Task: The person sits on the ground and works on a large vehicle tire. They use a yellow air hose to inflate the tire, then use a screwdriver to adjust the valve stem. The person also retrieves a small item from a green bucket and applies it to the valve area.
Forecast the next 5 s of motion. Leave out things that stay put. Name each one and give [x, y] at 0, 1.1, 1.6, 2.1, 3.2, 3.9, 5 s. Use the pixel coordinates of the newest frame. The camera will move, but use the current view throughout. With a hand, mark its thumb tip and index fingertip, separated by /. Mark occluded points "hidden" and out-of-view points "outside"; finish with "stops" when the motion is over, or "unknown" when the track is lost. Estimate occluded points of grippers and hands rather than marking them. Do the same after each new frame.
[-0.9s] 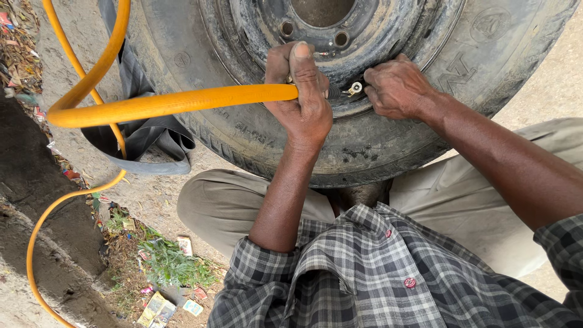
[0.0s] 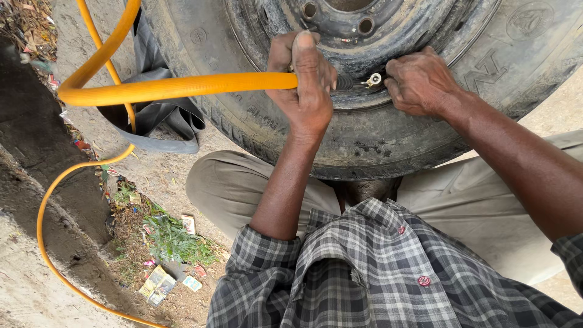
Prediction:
yellow air hose: [178, 87] [184, 99] [186, 97] [186, 100] [194, 106] [194, 108] [193, 85]
left hand: [305, 46]/[317, 50] [313, 49]/[322, 52] [317, 46]/[325, 50] [317, 48]/[326, 50] [317, 53]/[325, 56] [317, 57]/[326, 58] [326, 49]/[334, 49]

